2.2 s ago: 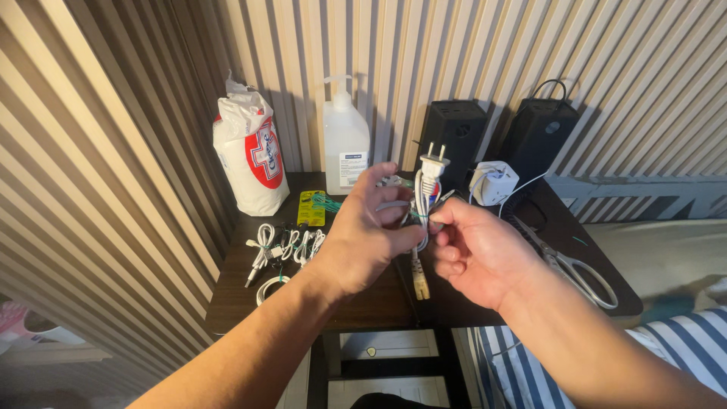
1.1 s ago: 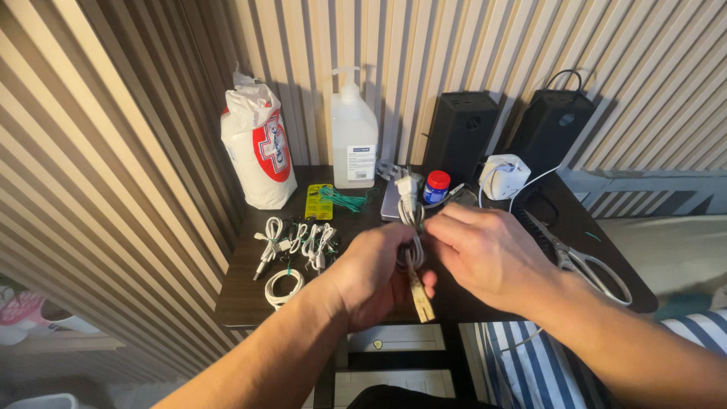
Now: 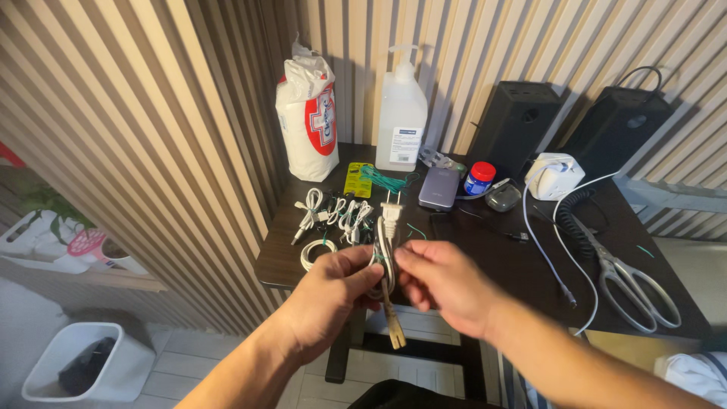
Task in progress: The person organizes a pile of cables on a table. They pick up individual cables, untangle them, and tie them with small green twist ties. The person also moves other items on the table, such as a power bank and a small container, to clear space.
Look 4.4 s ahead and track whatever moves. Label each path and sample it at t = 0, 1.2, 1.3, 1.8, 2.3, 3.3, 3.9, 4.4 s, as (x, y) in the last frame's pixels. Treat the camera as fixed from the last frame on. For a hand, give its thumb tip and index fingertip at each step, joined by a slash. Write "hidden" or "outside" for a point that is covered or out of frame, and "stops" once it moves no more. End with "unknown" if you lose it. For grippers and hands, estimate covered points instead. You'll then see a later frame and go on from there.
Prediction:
white two-prong power cord: (386, 264) (396, 215) (404, 223) (397, 225) (391, 220) (386, 235) stops
silver pill blister pack: (441, 160) (441, 160) (441, 160) (441, 160) (441, 160) (421, 154) (422, 157) (430, 159)
green twist tie: (413, 232) (577, 229) (588, 229) (617, 251) stops
left hand: (382, 265)/(399, 267) (397, 232)/(378, 221) (402, 241)/(381, 231) (399, 238)/(381, 224) (396, 227)/(384, 219) (356, 242)/(350, 243) (350, 211)/(348, 210) (391, 188)/(389, 186)
right hand: (395, 251)/(393, 268) (526, 223)/(533, 216) (583, 234)/(593, 228) (619, 234)/(630, 232) (484, 212)/(490, 197) (414, 152)/(435, 173) (396, 182)/(429, 174) (447, 173)/(449, 171)

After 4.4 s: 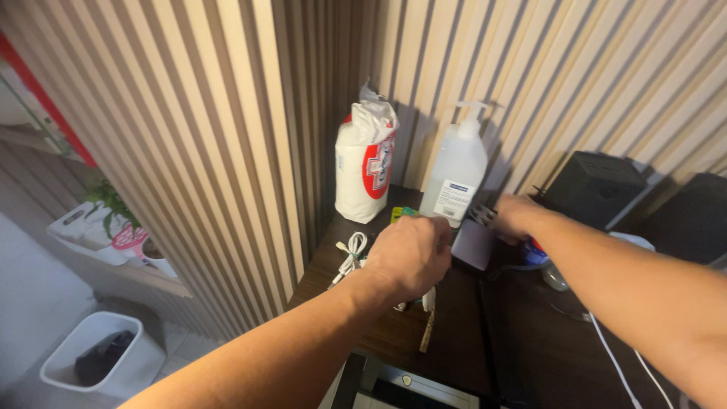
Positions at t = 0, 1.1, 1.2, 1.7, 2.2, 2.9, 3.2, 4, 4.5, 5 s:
short thin black cable: (562, 310) (562, 310) (562, 310) (562, 310) (609, 303) (515, 269) (461, 270) (558, 364) (544, 349) (557, 363)
small purple power bank: (474, 243) (487, 245) (493, 242) (491, 237) stops
left hand: (443, 248)/(441, 245) (474, 237)/(479, 237) (478, 235)/(480, 235) (510, 253)/(518, 244) (551, 286)/(555, 255) (490, 206)/(518, 207) (438, 200)/(460, 206) (523, 295)/(555, 311) (519, 284)/(549, 300) (560, 309)/(568, 333)
right hand: (498, 231)/(499, 228) (555, 250)/(562, 236) (564, 259)/(572, 237) (595, 291)/(597, 260) (612, 297)/(612, 298) (568, 276)/(564, 273) (517, 326)/(505, 314) (570, 345)/(544, 333) (552, 335)/(535, 338) (580, 324)/(560, 314)

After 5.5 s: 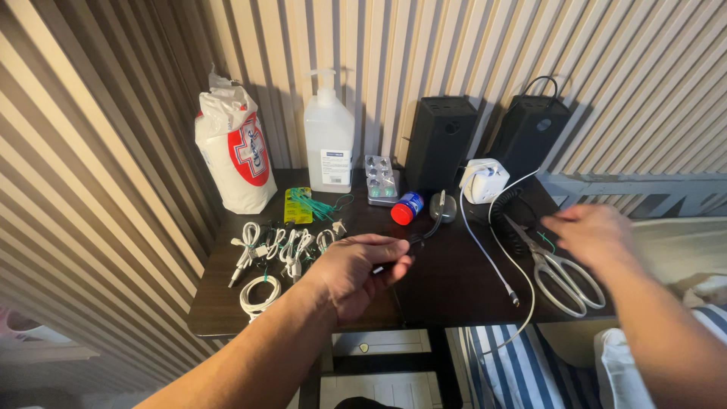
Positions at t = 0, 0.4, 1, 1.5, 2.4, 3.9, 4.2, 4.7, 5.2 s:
short thin black cable: (403, 250) (382, 245) (382, 215) (388, 218) (359, 240) (389, 214) (401, 237) (406, 227) (398, 249)
green twist tie: (546, 240) (543, 230) (493, 198) (402, 220) (363, 236) (405, 206) (409, 222) (405, 227) (400, 250)
left hand: (400, 242)/(402, 243) (385, 238)/(382, 236) (376, 215)/(376, 212) (379, 211)/(382, 210) (359, 240)/(357, 237) (393, 192)/(390, 199) (402, 215)/(400, 218) (392, 237)/(388, 232) (397, 257)/(392, 254)
right hand: (537, 227)/(544, 230) (548, 237)/(563, 243) (498, 198)/(500, 190) (408, 219)/(397, 213) (370, 238)/(361, 223) (403, 216)/(406, 202) (412, 219)/(415, 214) (415, 227)/(412, 239) (409, 257)/(412, 256)

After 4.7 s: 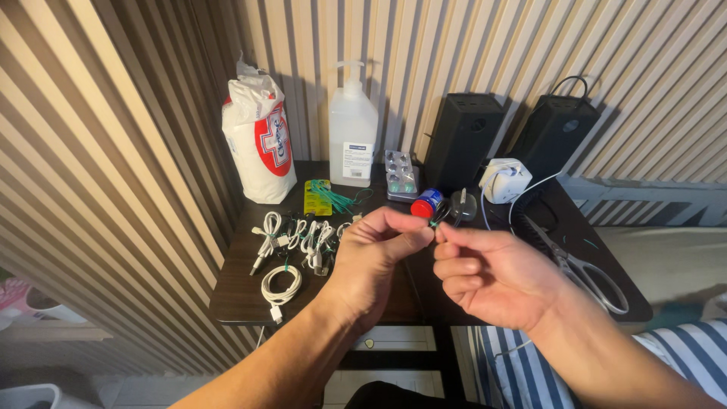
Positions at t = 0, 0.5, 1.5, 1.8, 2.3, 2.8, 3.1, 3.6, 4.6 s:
short thin black cable: (434, 225) (424, 246) (364, 202) hidden hidden hidden hidden hidden hidden
black coiled cable: (526, 222) (526, 222) (536, 214) (606, 117) (611, 32) (460, 234) (441, 241) (397, 237) (383, 222)
green twist tie: (434, 225) (427, 248) hidden hidden hidden hidden hidden hidden hidden
left hand: (422, 234)/(418, 230) (423, 255)/(418, 251) (375, 236)/(373, 235) (414, 211)/(405, 206) (432, 119)/(459, 173) (423, 246)/(442, 224) (401, 236)/(421, 240) (413, 250)/(407, 265) (386, 222)/(402, 226)
right hand: (444, 225)/(440, 238) (436, 255)/(439, 255) (546, 203)/(546, 205) (632, 105)/(616, 115) (688, 39)/(645, 49) (495, 185)/(476, 176) (461, 194)/(443, 184) (414, 211)/(402, 195) (401, 208)/(405, 189)

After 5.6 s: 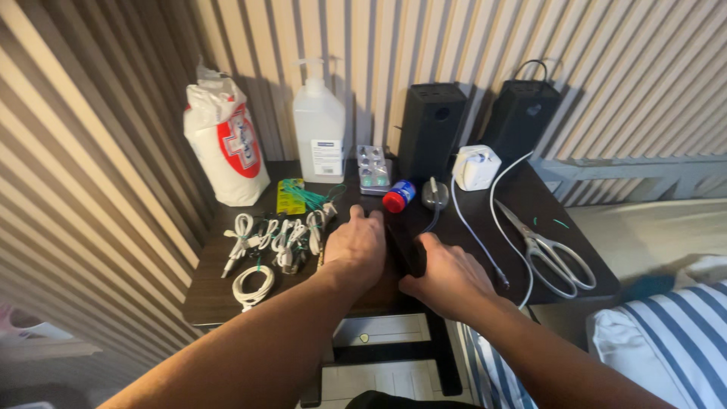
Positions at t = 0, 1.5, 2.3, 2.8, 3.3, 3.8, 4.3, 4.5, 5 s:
black coiled cable: (366, 206) hidden (342, 235) stops
blue jar with red lid: (399, 197) (394, 203) (321, 171) (288, 156) stops
long flat black bar: (407, 244) hidden hidden hidden (473, 257) stops
white and red cotton bag: (225, 140) (225, 140) (225, 140) (225, 140) (239, 133) stops
long white charging cable: (513, 248) (513, 248) (513, 248) (513, 248) (513, 248) (513, 248) (513, 248) (516, 252) (582, 210)
left hand: (370, 245)/(371, 222) (384, 245)/(370, 200) (161, 342)/(158, 318) (191, 212)/(164, 191) (252, 159)/(224, 159) (215, 234)/(186, 216) (335, 266)/(336, 252) (415, 266)/(417, 253) (559, 245)/(557, 252)
right hand: (405, 285)/(421, 249) (418, 220)/(397, 193) (278, 170)/(278, 165) (318, 163)/(317, 151) (454, 217)/(456, 204) (447, 214)/(449, 206) (523, 261)/(527, 251) (522, 268)/(528, 252) (571, 202)/(562, 177)

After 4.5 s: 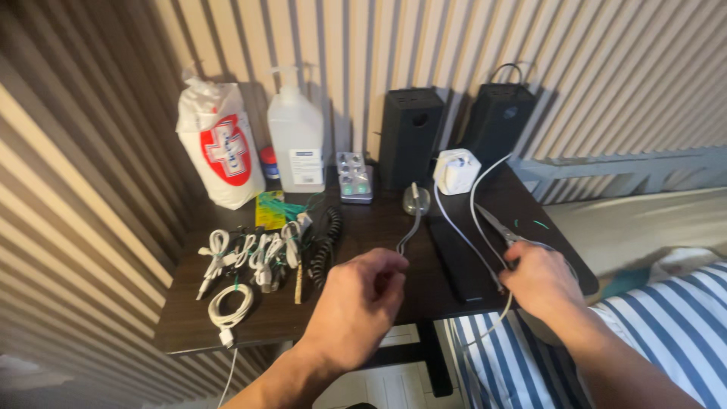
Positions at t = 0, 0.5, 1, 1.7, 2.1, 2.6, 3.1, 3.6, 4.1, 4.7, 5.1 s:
long white charging cable: (500, 261) (549, 228) (683, 161) (664, 125) (639, 74) (570, 54) (488, 30) (546, 107) (533, 103) (433, 202) (425, 187)
dark wooden table: (373, 252) (373, 252) (387, 257) (380, 249) (386, 249) (389, 252) (383, 256) stops
left hand: (399, 281)/(401, 267) (541, 258)/(539, 264) (463, 310)/(456, 338) (340, 304)/(352, 303) (338, 302)/(349, 304) (331, 308)/(340, 309) (361, 231)/(367, 257) (506, 109)/(503, 122) (452, 125)/(446, 152) (424, 209)/(438, 210) (386, 173)/(409, 178)
right hand: (506, 274)/(511, 258) (551, 211)/(543, 186) (685, 142)/(656, 134) (666, 126)/(660, 132) (640, 91)/(637, 97) unknown

